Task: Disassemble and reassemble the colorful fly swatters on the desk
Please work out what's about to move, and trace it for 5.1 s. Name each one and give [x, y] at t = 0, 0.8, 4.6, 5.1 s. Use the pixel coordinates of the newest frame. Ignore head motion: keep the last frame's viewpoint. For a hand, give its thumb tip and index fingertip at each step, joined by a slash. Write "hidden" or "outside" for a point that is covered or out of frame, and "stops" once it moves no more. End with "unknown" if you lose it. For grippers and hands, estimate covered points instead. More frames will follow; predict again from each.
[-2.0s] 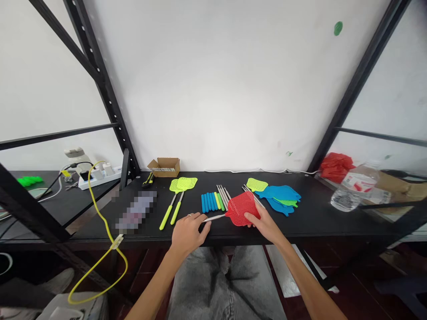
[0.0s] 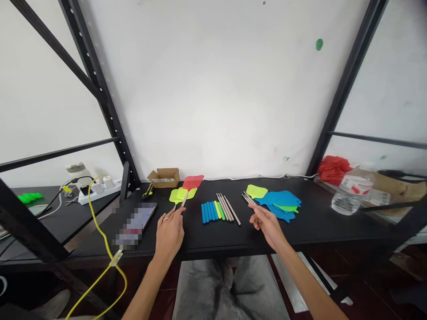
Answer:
blue handle grip: [204, 213] [204, 213] [204, 225] [204, 226]
left hand: [180, 218]/[186, 211] [202, 225]/[205, 217] [203, 229]/[207, 220] [203, 230]/[207, 221]
right hand: [255, 208]/[248, 205] [244, 218]/[240, 215] unknown

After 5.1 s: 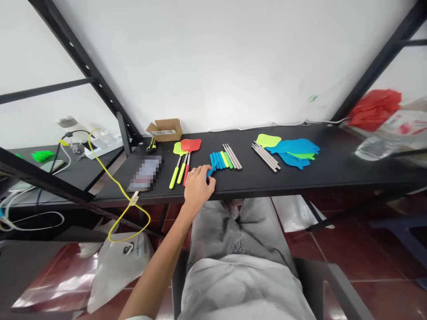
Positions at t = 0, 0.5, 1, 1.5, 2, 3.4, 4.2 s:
blue handle grip: [210, 172] [211, 167] [212, 167] [213, 170] [214, 170] [218, 171] [219, 171]
metal telescopic rod: hidden hidden hidden [260, 152] [259, 147] [255, 165] [253, 166]

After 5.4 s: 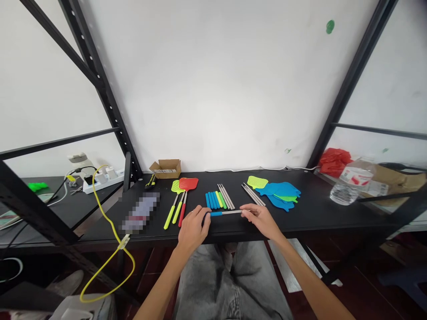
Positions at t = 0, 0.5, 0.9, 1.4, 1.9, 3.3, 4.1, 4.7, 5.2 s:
blue swatter head: hidden hidden hidden hidden hidden [281, 200] [287, 199] [291, 213] [290, 198]
left hand: [208, 214]/[211, 212] [206, 212]/[207, 218] [207, 214]/[207, 221] [208, 216]/[209, 222] [208, 217]/[210, 222] [214, 219]/[213, 219] stops
right hand: [244, 210]/[240, 210] [245, 209]/[243, 205] [246, 210]/[245, 212] [245, 210]/[246, 218] [246, 210]/[253, 226] [288, 208]/[290, 203] [307, 193]/[304, 189] [298, 193]/[295, 191] [298, 188]/[293, 185]

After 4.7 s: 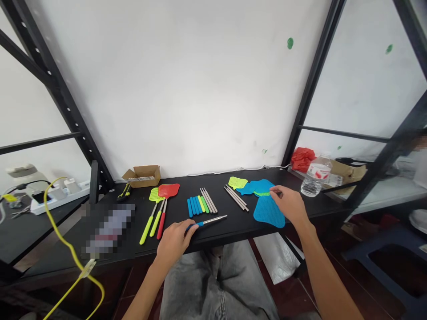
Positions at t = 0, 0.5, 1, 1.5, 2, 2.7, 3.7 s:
blue swatter head: [269, 211] [267, 197] [264, 198] [263, 188] [270, 181] [266, 184] [256, 186]
right hand: [274, 192]/[271, 190] [273, 187]/[269, 184] [269, 190]/[266, 187] [269, 189]/[271, 191] [277, 184]/[281, 185] [266, 189]/[267, 191] [261, 188]/[260, 189]

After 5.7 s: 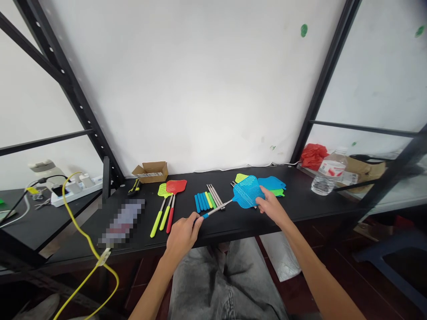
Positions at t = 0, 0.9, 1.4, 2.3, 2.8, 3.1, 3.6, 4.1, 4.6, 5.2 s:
blue handle grip: [202, 218] [199, 221] [199, 221] [186, 208] [177, 208] [176, 213] stops
metal telescopic rod: [220, 207] [219, 210] [217, 210] [192, 190] [180, 196] stops
blue swatter head: hidden [245, 194] [242, 195] [203, 164] [183, 183] [188, 183] stops
blue handle grip: [197, 204] [197, 204] [197, 204] [197, 204] [197, 204] [197, 204] [197, 204] [197, 209] [196, 217] [200, 213]
metal telescopic rod: [218, 196] [218, 196] [218, 196] [218, 196] [218, 196] [218, 196] [218, 196] [223, 198] [228, 208] [241, 197]
left hand: [202, 219]/[199, 223] [204, 222]/[198, 225] [203, 222]/[197, 225] [183, 219]/[191, 204] [178, 223]/[185, 202] [196, 220]/[200, 208] [200, 220]/[202, 210] [198, 219]/[201, 213] [197, 219]/[199, 211] [191, 220]/[197, 212]

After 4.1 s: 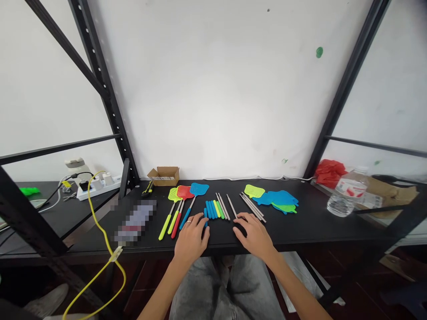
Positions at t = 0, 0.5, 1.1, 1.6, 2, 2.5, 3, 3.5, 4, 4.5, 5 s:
blue handle grip: [206, 216] [203, 224] [208, 220] [208, 226] [210, 223] stops
metal telescopic rod: [232, 207] [236, 218] [251, 208] [253, 210] [251, 213] [241, 219] [240, 220] [239, 217] [225, 224] [221, 230] [243, 231]
right hand: [238, 226]/[235, 222] [240, 223]/[240, 222] [250, 209]/[251, 220] [254, 207]/[244, 207] [248, 211]/[246, 212] [247, 216]/[237, 217] [246, 218]/[236, 218] [245, 214]/[245, 211] [241, 218]/[239, 217] [236, 225]/[231, 227] [254, 207]/[251, 215]

